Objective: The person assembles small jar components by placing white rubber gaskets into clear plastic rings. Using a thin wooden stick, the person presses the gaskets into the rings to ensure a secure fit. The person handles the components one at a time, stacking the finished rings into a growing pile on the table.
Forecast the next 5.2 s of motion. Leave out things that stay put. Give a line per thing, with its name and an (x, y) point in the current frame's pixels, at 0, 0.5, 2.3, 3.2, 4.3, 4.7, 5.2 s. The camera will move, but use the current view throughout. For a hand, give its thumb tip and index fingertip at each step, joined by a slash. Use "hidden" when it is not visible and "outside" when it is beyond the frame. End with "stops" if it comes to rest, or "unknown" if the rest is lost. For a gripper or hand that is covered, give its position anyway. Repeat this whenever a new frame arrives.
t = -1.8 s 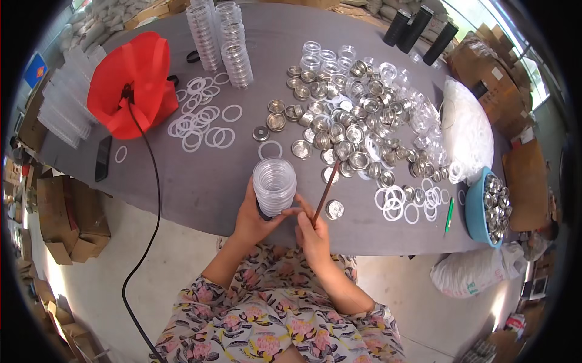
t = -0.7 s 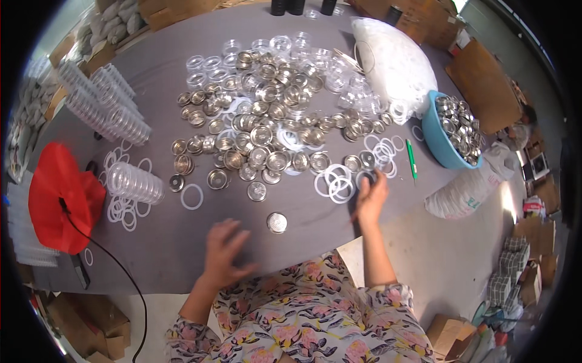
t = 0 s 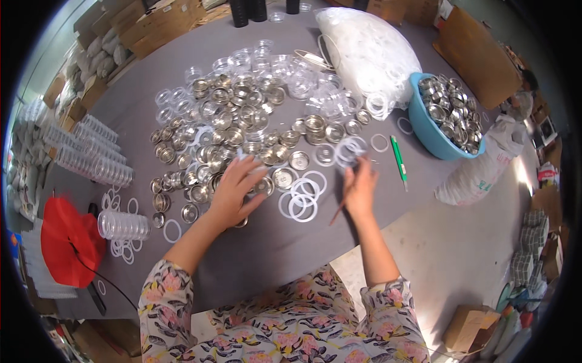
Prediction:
thin wooden stick: (344, 201) (347, 186) (308, 227) (287, 239) (310, 258) (323, 238) (328, 235)
clear plastic ring: hidden hidden hidden hidden (282, 245) (294, 255) (294, 255)
clear plastic ring: hidden hidden hidden hidden (229, 215) (246, 216) (256, 235)
left hand: (264, 195)/(267, 170) (332, 125)/(330, 95) (263, 232)/(254, 204) (259, 246)/(246, 218) (242, 269)/(239, 256) (248, 239)/(251, 229) (297, 216)/(299, 203)
right hand: (347, 170)/(358, 158) (344, 164)/(349, 153) (281, 229)/(293, 209) (270, 224)/(267, 215) (289, 247)/(300, 236) (312, 220)/(314, 215) (314, 215)/(315, 212)

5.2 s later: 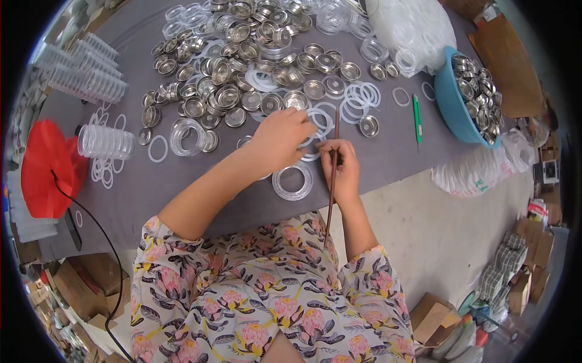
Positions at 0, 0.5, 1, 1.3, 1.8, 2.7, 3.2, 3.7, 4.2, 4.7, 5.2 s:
thin wooden stick: (333, 177) (336, 177) (335, 177) (324, 168) (347, 174) (340, 215) (338, 197) (335, 192) (345, 192) (309, 226) (298, 227)
clear plastic ring: (254, 159) (254, 159) (257, 159) (263, 177) stops
clear plastic ring: hidden hidden hidden (220, 181) (220, 181) (220, 181) (220, 181) (220, 181) (220, 181) (221, 191) (227, 193)
white rubber gasket: (306, 136) (265, 150) (257, 158) (263, 177) stops
white rubber gasket: hidden hidden (312, 142) (312, 144) (311, 142) (301, 189) stops
white rubber gasket: hidden hidden hidden hidden hidden (318, 123) (317, 123) (287, 125) (221, 180) (225, 189) (230, 192)
left hand: (304, 148)/(311, 134) (251, 163)/(252, 162) (251, 184)/(261, 175) (252, 201)/(265, 193) (302, 153)/(306, 138) (298, 178)/(287, 180) (314, 142)/(314, 135) (270, 120)/(271, 114) (206, 179)/(201, 173) (230, 212)/(224, 198) (232, 216)/(233, 196)
right hand: (322, 151)/(325, 148) (327, 149)/(332, 148) (326, 148)/(331, 146) (313, 152)/(316, 147) (325, 141)/(333, 141) (316, 183)/(325, 180) (324, 168)/(334, 167) (326, 168)/(335, 170) (337, 167)/(342, 167) (320, 209)/(275, 205) (281, 204)/(261, 217)

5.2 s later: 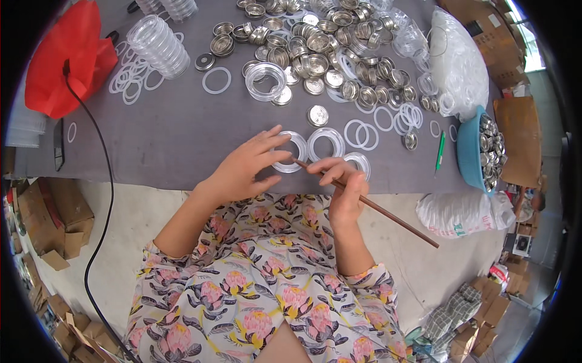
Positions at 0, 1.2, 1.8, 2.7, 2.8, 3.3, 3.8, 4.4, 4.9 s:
thin wooden stick: (366, 201) (409, 215) (398, 213) (359, 166) (359, 165) (354, 185) (379, 192) (382, 191) (375, 195)
clear plastic ring: (287, 152) (288, 153) (288, 153) (282, 171) (282, 171) (283, 168) (286, 165) (288, 171) (290, 170)
clear plastic ring: (266, 82) (266, 82) (266, 82) (266, 82) (266, 82) (266, 82) (255, 127) (287, 169) (289, 169)
white rubber gasket: (287, 152) (288, 153) (288, 153) (282, 171) (282, 171) (283, 168) (286, 165) hidden hidden
white rubber gasket: (216, 81) (214, 90) (251, 129) (255, 129) (255, 129) (255, 129) (255, 126) (288, 169) (290, 169)
left hand: (274, 178)/(288, 157) (216, 96)/(213, 92) (240, 132)/(234, 121) (290, 194)/(274, 146) (292, 195)/(273, 146) (291, 189)/(279, 147) (266, 152)/(249, 109) (292, 190)/(285, 142) (297, 192)/(290, 145)
right hand: (364, 174)/(322, 184) (425, 195)/(384, 182) (416, 195)/(369, 189) (344, 143)/(311, 177) (347, 137)/(314, 171) (335, 145)/(305, 178) (395, 167)/(352, 190) (386, 162)/(347, 199) (356, 153)/(334, 188)

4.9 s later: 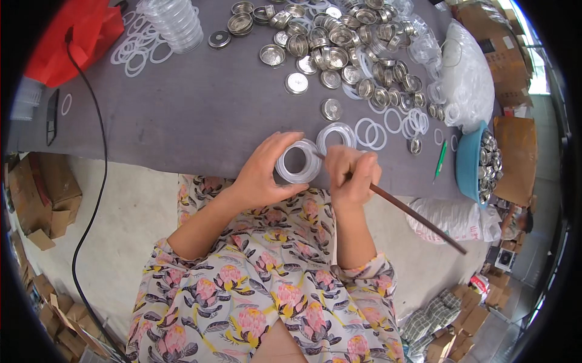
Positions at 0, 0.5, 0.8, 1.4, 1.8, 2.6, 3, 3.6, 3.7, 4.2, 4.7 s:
thin wooden stick: (389, 198) (414, 182) (308, 149) (405, 199) (395, 173) (377, 162) (389, 167) (362, 184) (338, 174) (297, 183) (397, 154)
clear plastic ring: (363, 168) (363, 168) (363, 168) (363, 168) (363, 168) (363, 168) (363, 168) (363, 168) (360, 170) (296, 138) (297, 144)
clear plastic ring: (336, 141) (336, 141) (337, 141) (290, 148) (287, 145) (288, 146) (289, 146) (290, 143) (290, 144) (292, 138) hidden
clear plastic ring: (297, 162) (294, 155) (288, 151) hidden hidden hidden hidden hidden hidden hidden hidden
clear plastic ring: (298, 161) (295, 153) (289, 149) hidden hidden hidden hidden hidden hidden hidden hidden
white rubber gasket: (336, 141) (336, 141) (337, 141) (290, 148) (287, 145) (288, 146) (289, 146) (290, 143) (290, 144) hidden hidden
white rubber gasket: (361, 169) (361, 169) (361, 169) (361, 169) (361, 169) (361, 169) (361, 169) (361, 169) (360, 170) (297, 136) (299, 143)
white rubber gasket: (298, 161) (294, 153) (288, 149) hidden hidden hidden hidden hidden hidden hidden hidden
left hand: (302, 186)/(301, 136) (301, 176)/(295, 127) (292, 173)/(282, 120) (292, 177)/(291, 122) (291, 174)/(284, 122) (300, 175)/(288, 119) (300, 173)/(289, 119) (299, 169)/(287, 115) (299, 171)/(287, 116) (296, 168)/(290, 106) (305, 172)/(303, 112)
right hand: (378, 153)/(346, 186) (401, 139)/(365, 162) (329, 161)/(333, 153) (374, 165)/(362, 185) (413, 145)/(378, 181) (375, 131)/(333, 169) (362, 125)/(342, 172) (356, 169)/(356, 168) (350, 184)/(352, 176) (318, 166)/(309, 153) (405, 127)/(373, 172)

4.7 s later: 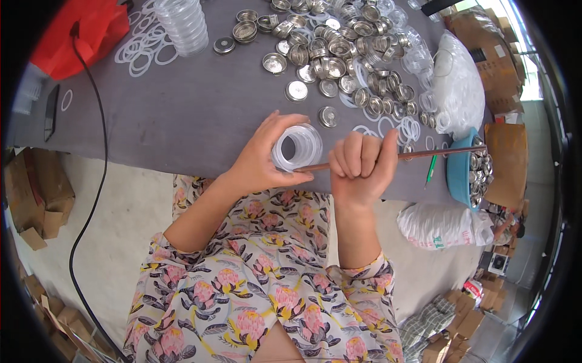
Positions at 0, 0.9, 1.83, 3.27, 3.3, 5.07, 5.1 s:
thin wooden stick: (393, 157) (397, 101) (370, 98) (332, 139) (330, 139) (389, 154) (391, 153)
clear plastic ring: (299, 147) (288, 144) (278, 156) (258, 121) (255, 121) hidden hidden
white rubber gasket: (299, 147) (288, 144) (278, 156) (258, 121) (255, 121) hidden hidden
left hand: (303, 176)/(303, 118) (309, 171)/(298, 120) (310, 168)/(300, 117) (278, 150)/(253, 102) (276, 151)/(253, 103) (290, 135)/(316, 91) (295, 133)/(319, 90)
right hand: (400, 132)/(370, 174) (358, 77)/(351, 138) (359, 73)/(336, 119) (310, 146)/(297, 143) (308, 147)/(295, 143) (401, 138)/(415, 138) (402, 135)/(416, 136)

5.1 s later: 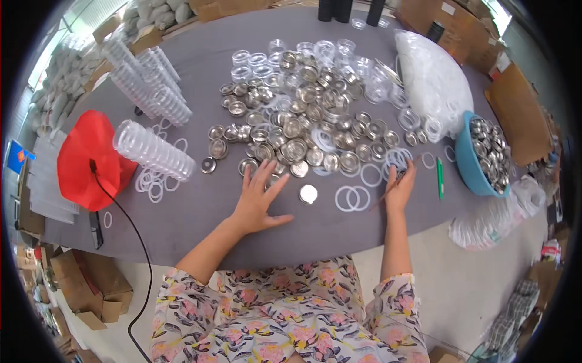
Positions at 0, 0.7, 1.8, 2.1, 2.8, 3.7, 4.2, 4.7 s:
thin wooden stick: (389, 189) (369, 172) (367, 171) (368, 167) (375, 171) stops
clear plastic ring with metal cap: hidden (264, 83) (250, 106) (257, 123) (236, 209) (230, 172) (211, 176) (218, 184)
left hand: (286, 216)/(286, 176) (268, 95)/(265, 76) (260, 109)/(248, 98) (260, 140)/(245, 111) (239, 195)/(232, 202) (217, 177)/(218, 172) (221, 189)/(201, 163) (226, 196)/(216, 182)
right hand: (393, 167)/(407, 159) (366, 152)/(370, 140) (364, 145)/(368, 137) (366, 143)/(367, 135) (372, 140)/(370, 133) (375, 141)/(373, 134) stops

